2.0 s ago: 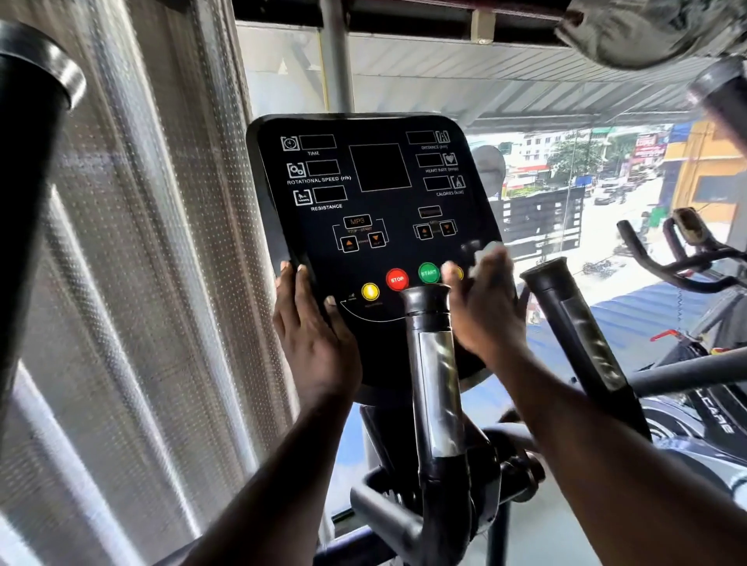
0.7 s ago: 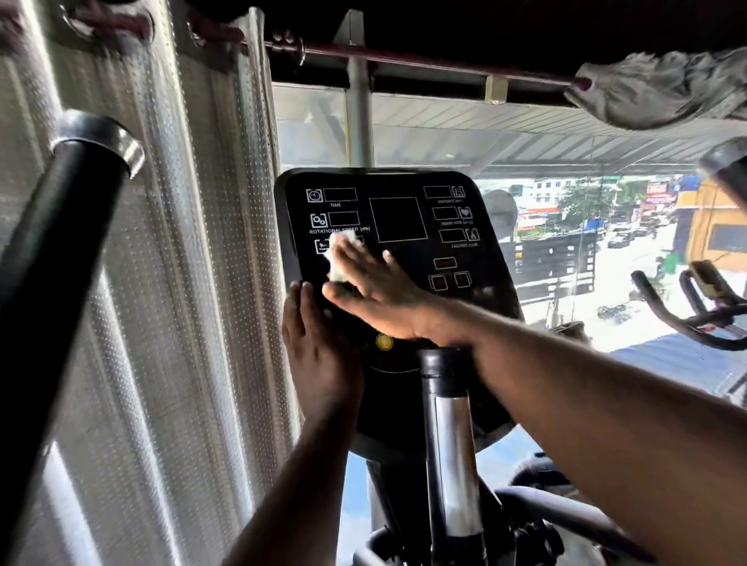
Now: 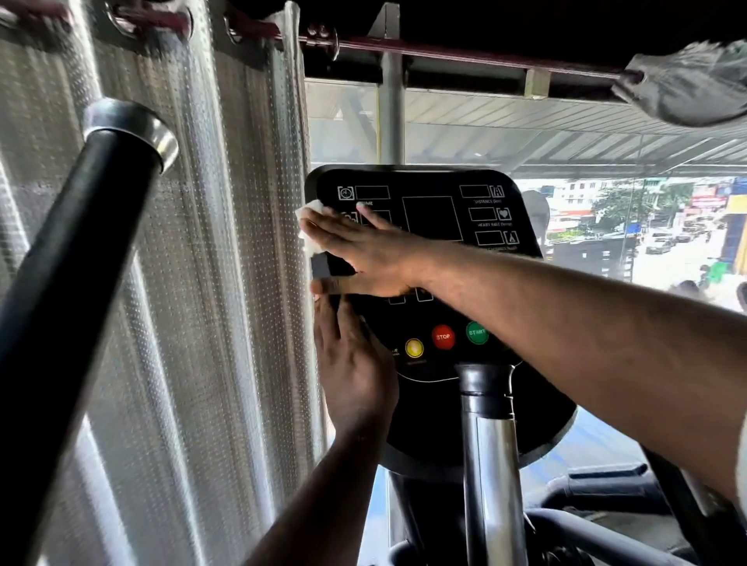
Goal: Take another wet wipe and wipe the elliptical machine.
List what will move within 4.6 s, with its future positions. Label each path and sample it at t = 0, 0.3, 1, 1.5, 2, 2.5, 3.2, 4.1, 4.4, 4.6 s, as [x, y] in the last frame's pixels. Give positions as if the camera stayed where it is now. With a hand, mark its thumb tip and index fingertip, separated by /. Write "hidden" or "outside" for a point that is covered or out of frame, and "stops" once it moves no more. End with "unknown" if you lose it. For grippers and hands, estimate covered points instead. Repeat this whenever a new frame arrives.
white wet wipe: [309, 224] [440, 177] [424, 199] [504, 227] [498, 187] [499, 212] [480, 267] [513, 215] [384, 225] [499, 191]
right hand: [312, 271]/[314, 208] [371, 208]/[422, 176] [417, 222]/[427, 184] [522, 248]/[515, 256] [503, 189]/[502, 191] [506, 213]/[501, 205] [497, 279]/[485, 268] [531, 234]/[510, 214] [395, 271]/[389, 219] [446, 227]/[478, 186]

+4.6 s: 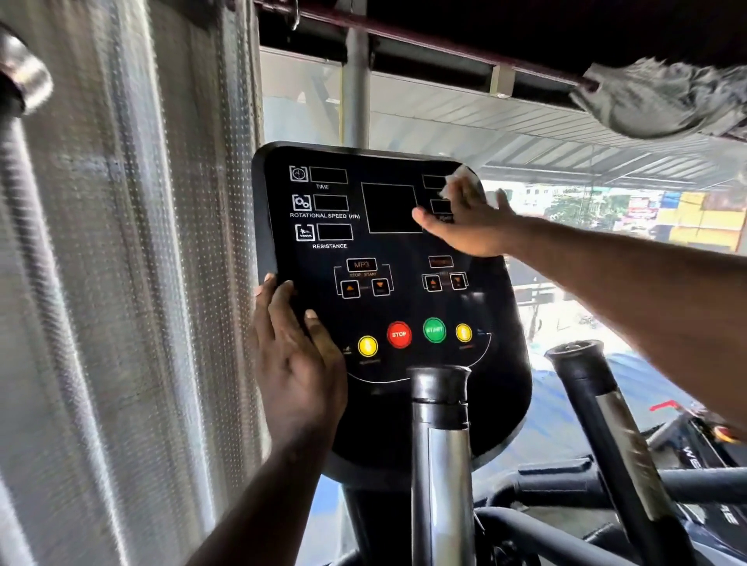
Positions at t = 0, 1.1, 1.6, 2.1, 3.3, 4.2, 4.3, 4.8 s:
white wet wipe: [461, 182] [292, 198] [363, 334] [501, 323] [462, 186] [411, 166] [462, 180] [491, 341]
left hand: [298, 317]/[282, 290] [281, 331]/[261, 293] [290, 350]/[265, 312] [308, 352]/[295, 311] [314, 359]/[303, 318] [317, 360]/[312, 320] [319, 358]/[313, 321] [326, 353]/[318, 323]
right hand: [405, 216]/[441, 176] [317, 238]/[294, 207] [387, 372]/[389, 327] [471, 344]/[470, 299] [416, 182]/[467, 194] [372, 190]/[411, 164] [419, 187]/[466, 185] [502, 381]/[494, 341]

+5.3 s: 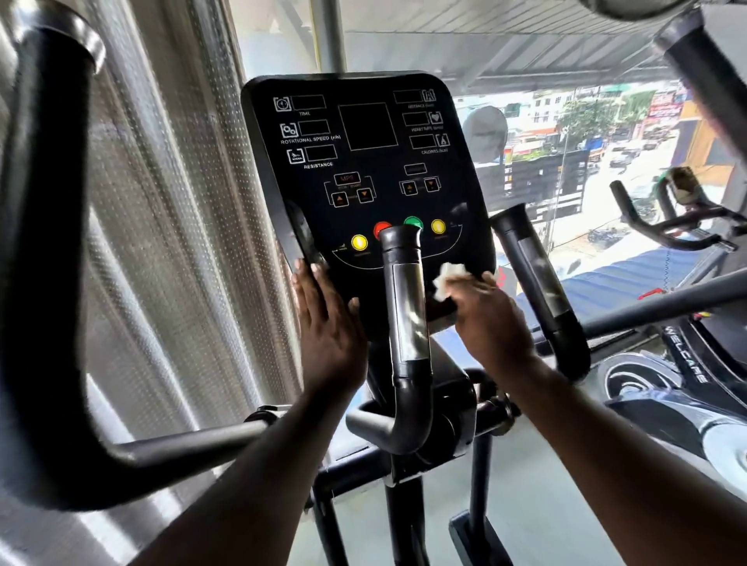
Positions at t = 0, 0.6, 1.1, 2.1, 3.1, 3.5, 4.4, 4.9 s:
white wet wipe: [449, 280] [321, 259] [278, 232] [480, 255] [445, 471] outside hidden hidden
left hand: [350, 298]/[314, 267] [304, 334]/[279, 297] [303, 358]/[284, 325] [360, 329]/[333, 288] [359, 454]/[361, 447] outside unknown
right hand: [477, 307]/[452, 289] [338, 282]/[330, 258] [293, 242]/[277, 231] [485, 285]/[479, 257] [466, 487]/[454, 470] outside unknown

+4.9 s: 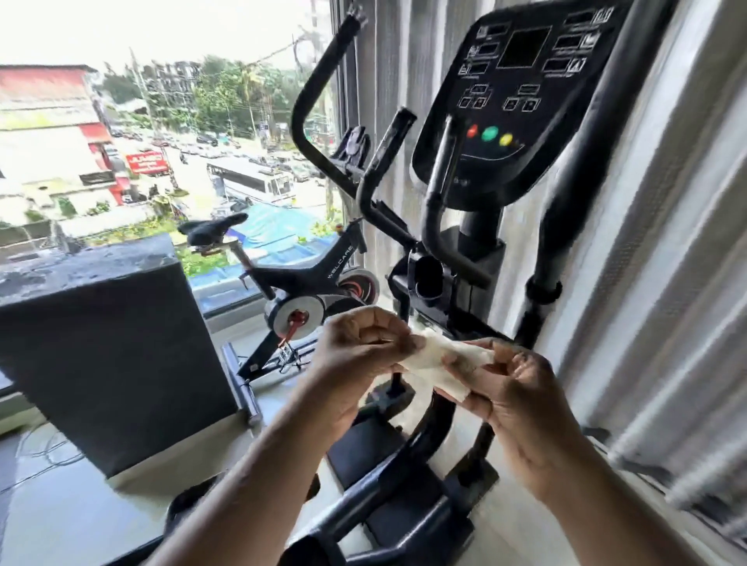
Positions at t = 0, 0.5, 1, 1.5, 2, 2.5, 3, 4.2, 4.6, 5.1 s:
white wet wipe: [444, 361] [556, 176] outside outside outside outside outside outside outside outside
left hand: [421, 352]/[408, 341] [484, 172]/[479, 175] [656, 13]/outside [656, 51]/[638, 4] [657, 51]/[637, 7] [646, 58]/[629, 26] [649, 53]/[631, 19] [636, 52]/[623, 23] [635, 54]/[624, 26] [609, 103]/[601, 75]
right hand: [448, 363]/[448, 359] [581, 154]/[576, 134] outside outside outside outside outside outside outside outside

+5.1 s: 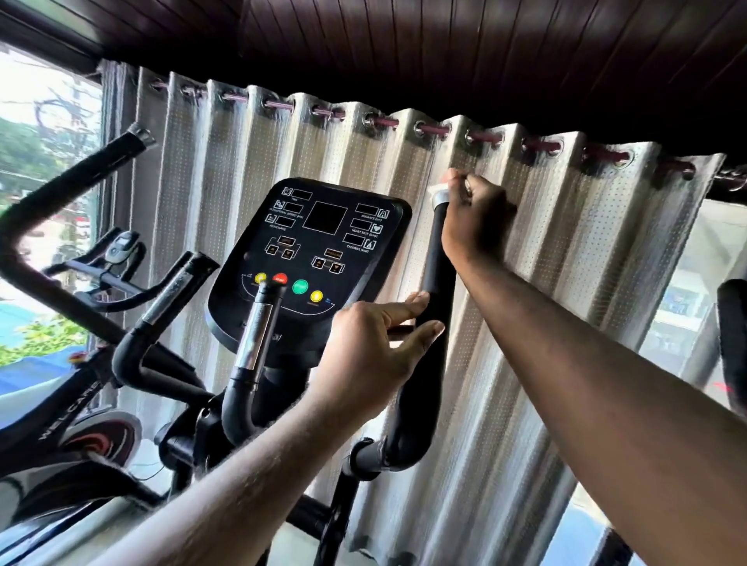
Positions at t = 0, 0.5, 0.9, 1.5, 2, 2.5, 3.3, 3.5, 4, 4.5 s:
white wet wipe: [441, 189] [429, 277] [430, 263] [458, 229] [427, 230] [458, 283] [432, 212] [414, 275] [410, 329] [410, 326]
left hand: [435, 326]/[421, 294] [434, 358]/[421, 329] [440, 367]/[427, 342] [433, 366]/[427, 342] [431, 367]/[427, 343] [441, 368]/[421, 343] [422, 385]/[414, 362] [410, 398]/[402, 368] [387, 449]/[380, 418] [325, 451]/[349, 432]
right hand: [457, 168]/[448, 193] [445, 299]/[429, 279] [457, 285]/[440, 263] [474, 243]/[472, 225] [434, 262]/[428, 232] [458, 294]/[464, 268] [447, 217]/[430, 225] [427, 288]/[407, 296] [448, 304]/[418, 310] [435, 331]/[415, 337]

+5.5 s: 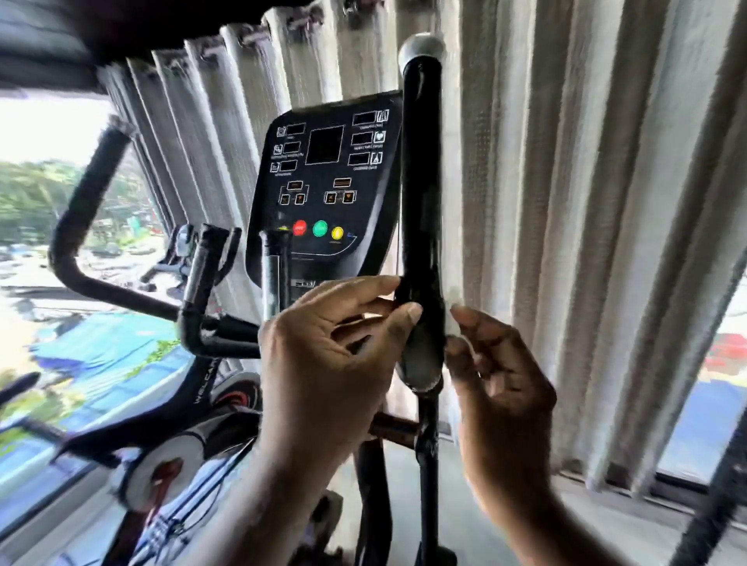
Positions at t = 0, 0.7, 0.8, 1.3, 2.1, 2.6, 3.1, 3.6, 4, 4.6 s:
white wet wipe: [453, 313] [437, 198] [437, 262] [418, 245] [429, 154] [437, 262] [436, 348] [432, 359] [377, 353] [372, 331]
left hand: [407, 311]/[398, 281] [429, 296]/[427, 223] [424, 298]/[423, 223] [426, 294]/[418, 253] [428, 299]/[437, 209] [423, 296]/[427, 220] [435, 295]/[415, 230] [394, 374]/[394, 361] [377, 391]/[378, 381] [312, 346]/[304, 356]
right hand: [442, 338]/[450, 310] [427, 233]/[432, 227] [432, 282]/[439, 270] [433, 273]/[425, 229] [423, 166]/[424, 149] [436, 269]/[449, 241] [462, 361]/[447, 346] [439, 382]/[433, 346] [382, 386]/[395, 365] [383, 373]/[397, 356]

